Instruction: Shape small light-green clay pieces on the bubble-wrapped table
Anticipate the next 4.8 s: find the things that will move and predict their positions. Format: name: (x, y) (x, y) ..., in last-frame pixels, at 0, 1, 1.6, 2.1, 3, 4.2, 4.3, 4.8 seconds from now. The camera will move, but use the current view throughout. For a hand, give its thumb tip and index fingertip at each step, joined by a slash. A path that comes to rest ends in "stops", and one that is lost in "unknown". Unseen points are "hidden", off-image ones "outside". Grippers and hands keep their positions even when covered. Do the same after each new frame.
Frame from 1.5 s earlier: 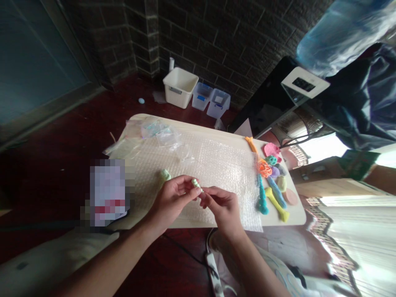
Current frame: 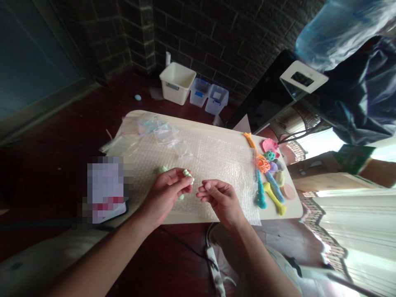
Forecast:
segmented light-green clay caterpillar: (188, 175) (194, 180) (195, 182) (196, 182) stops
left hand: (194, 178)/(192, 177) (200, 183)/(195, 180) (203, 186)/(197, 184) (202, 186)/(196, 184) (202, 185)/(199, 187) (201, 188)/(196, 183) (202, 188)/(197, 183) (203, 189)/(199, 182)
right hand: (206, 184)/(203, 184) (208, 185)/(208, 185) (203, 189)/(204, 188) (203, 190)/(205, 189) (201, 191)/(202, 190) stops

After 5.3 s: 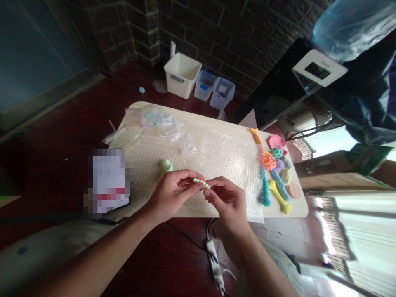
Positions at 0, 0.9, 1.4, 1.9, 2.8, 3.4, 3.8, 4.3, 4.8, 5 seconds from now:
left hand: (207, 186)/(206, 182) (206, 184)/(206, 184) (206, 184)/(205, 187) (202, 180)/(203, 178) (205, 189)/(206, 183) (205, 187)/(205, 182) (205, 188)/(206, 185) (196, 177)/(196, 164) (174, 165)/(175, 162) (176, 172)/(179, 172)
right hand: (205, 190)/(205, 187) (207, 189)/(207, 185) (205, 191)/(206, 185) (208, 189)/(208, 185) (206, 192)/(209, 181) (207, 193)/(211, 176) (204, 193)/(206, 185) (207, 189)/(210, 182) (208, 182)/(206, 177) (207, 182)/(208, 178)

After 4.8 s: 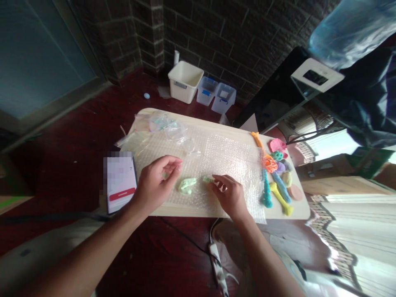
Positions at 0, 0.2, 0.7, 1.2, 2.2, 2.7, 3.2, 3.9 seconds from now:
elongated light-green clay lump: (187, 185) (187, 185) (195, 181) (209, 185) (203, 189) (206, 187) (207, 190) (206, 190)
left hand: (181, 167)/(182, 164) (183, 173)/(186, 174) (193, 185)/(192, 182) (199, 187)/(209, 181) (207, 189)/(210, 188) (206, 189)/(208, 185) (206, 193)/(210, 188) (205, 192)/(210, 188)
right hand: (212, 183)/(210, 179) (211, 184)/(212, 180) (208, 180)/(203, 177) (209, 191)/(205, 185) (209, 193)/(207, 192) (210, 192)/(208, 188) stops

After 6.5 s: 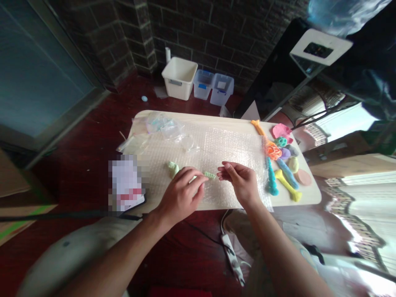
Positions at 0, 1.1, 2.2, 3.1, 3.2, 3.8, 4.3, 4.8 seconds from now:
segmented light-green clay caterpillar: (210, 175) (210, 175) (210, 175) (207, 176) (205, 177) (198, 179) (204, 191) (204, 187)
elongated light-green clay lump: (192, 179) (183, 173) stops
left hand: (201, 184)/(209, 181) (203, 186)/(208, 188) (201, 185)/(207, 188) (209, 179)/(205, 176) (206, 176)/(204, 176) (199, 175)/(198, 179) (207, 188)/(208, 188) (206, 187)/(207, 184)
right hand: (225, 164)/(222, 164) (237, 168)/(232, 168) (219, 172)/(215, 168) (209, 183)/(211, 175) (208, 184)/(208, 175) (217, 188)/(221, 181) (219, 179)/(215, 175) (215, 182)/(215, 175)

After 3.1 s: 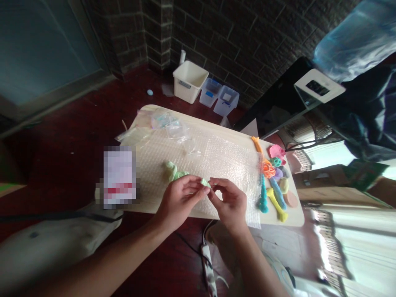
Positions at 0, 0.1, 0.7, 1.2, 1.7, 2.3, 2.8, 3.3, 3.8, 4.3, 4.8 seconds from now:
segmented light-green clay caterpillar: (205, 183) (203, 184) (196, 184) (201, 197) (202, 193) (197, 222) (218, 262) outside outside outside outside
left hand: (210, 187)/(204, 183) (207, 183)/(203, 183) (201, 182)/(198, 185) (207, 196)/(207, 196) (207, 195)/(207, 192) (198, 233)/(200, 225) outside/(229, 283) unknown
right hand: (207, 191)/(210, 183) (207, 192)/(208, 182) (217, 197)/(221, 191) (218, 188)/(214, 183) (216, 191)/(215, 184) (265, 248)/(247, 241) outside/(271, 296) unknown

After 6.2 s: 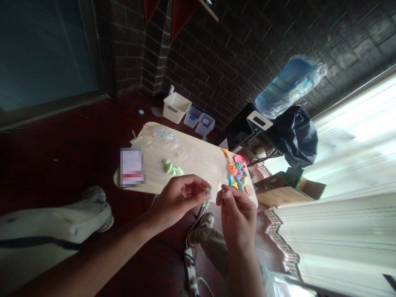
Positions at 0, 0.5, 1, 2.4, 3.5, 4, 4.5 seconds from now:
segmented light-green clay caterpillar: (207, 198) (210, 197) (210, 196) (194, 183) (194, 175) (196, 169) hidden
elongated light-green clay lump: (176, 171) (176, 171) (176, 171) (176, 171) (177, 169) (188, 169) (191, 172)
left hand: (213, 195)/(211, 190) (214, 196)/(213, 192) (213, 196)/(212, 192) (197, 181)/(193, 179) (177, 166)/(180, 165) (190, 168)/(195, 166) (194, 172)/(197, 168)
right hand: (224, 192)/(225, 188) (217, 194)/(218, 193) (216, 195)/(216, 194) (206, 184)/(204, 179) (196, 178)/(195, 177) (199, 170)/(198, 166) (197, 173)/(195, 171)

